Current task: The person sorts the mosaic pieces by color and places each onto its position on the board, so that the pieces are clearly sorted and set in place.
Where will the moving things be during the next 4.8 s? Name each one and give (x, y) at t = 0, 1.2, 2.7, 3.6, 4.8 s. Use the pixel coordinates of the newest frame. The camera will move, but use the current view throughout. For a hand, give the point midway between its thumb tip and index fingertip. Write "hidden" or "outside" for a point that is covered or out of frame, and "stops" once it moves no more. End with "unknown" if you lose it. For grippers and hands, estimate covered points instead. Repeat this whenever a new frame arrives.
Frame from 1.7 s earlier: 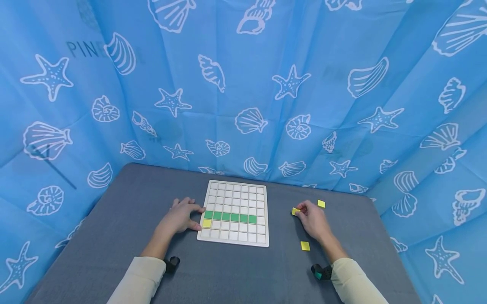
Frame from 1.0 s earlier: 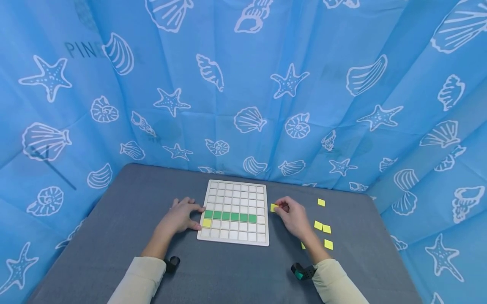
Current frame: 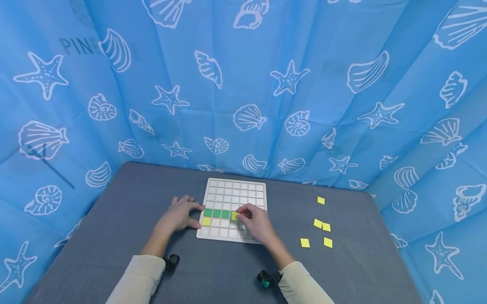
yellow square mosaic tile: (234, 216) (214, 223) stops
right hand: (241, 214) (221, 222) (222, 221) unknown

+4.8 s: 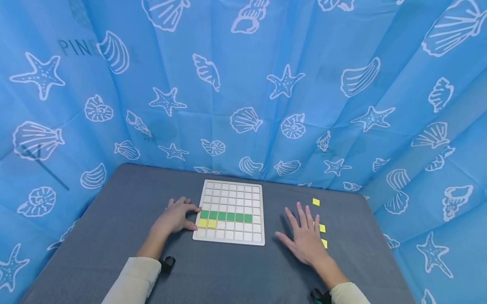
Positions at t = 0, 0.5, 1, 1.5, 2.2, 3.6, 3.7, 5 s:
yellow square mosaic tile: (300, 244) (300, 244) (300, 244) (300, 246) (288, 233) (244, 219) (240, 220) (220, 224)
right hand: (285, 221) (299, 233) (305, 246) (305, 248) (293, 235) (249, 221) (246, 221) (226, 223)

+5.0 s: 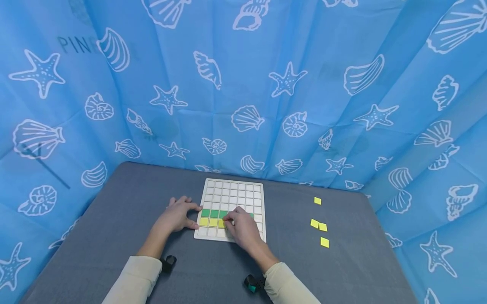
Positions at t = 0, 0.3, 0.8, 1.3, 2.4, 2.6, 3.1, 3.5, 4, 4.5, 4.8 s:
right hand: (228, 222) (227, 225) (226, 217) (238, 211) (274, 206) (281, 206) (295, 208) (306, 210) (315, 216) (320, 219) (320, 223)

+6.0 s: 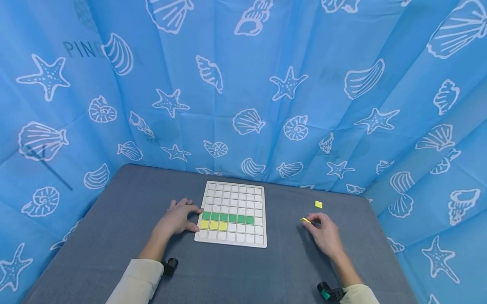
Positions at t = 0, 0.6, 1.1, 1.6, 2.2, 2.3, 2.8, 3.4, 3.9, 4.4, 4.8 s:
yellow square mosaic tile: (306, 220) (288, 222) (273, 223) (255, 224) (239, 225) (236, 226) (231, 226) stops
right hand: (311, 222) (294, 222) (279, 222) (261, 223) (247, 225) (244, 225) (238, 226) (238, 227) (238, 223) (247, 210) (261, 208)

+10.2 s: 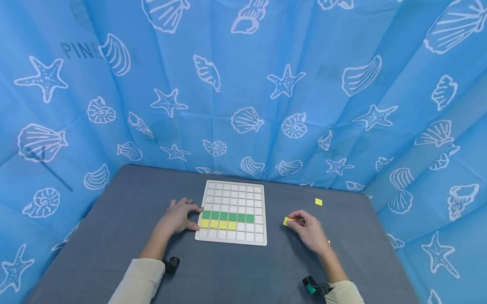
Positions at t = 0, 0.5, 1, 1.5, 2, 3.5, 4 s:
yellow square mosaic tile: (288, 221) (272, 221) (253, 223) (242, 225) stops
right hand: (292, 220) (277, 220) (259, 222) (248, 224) (246, 225) (269, 205) unknown

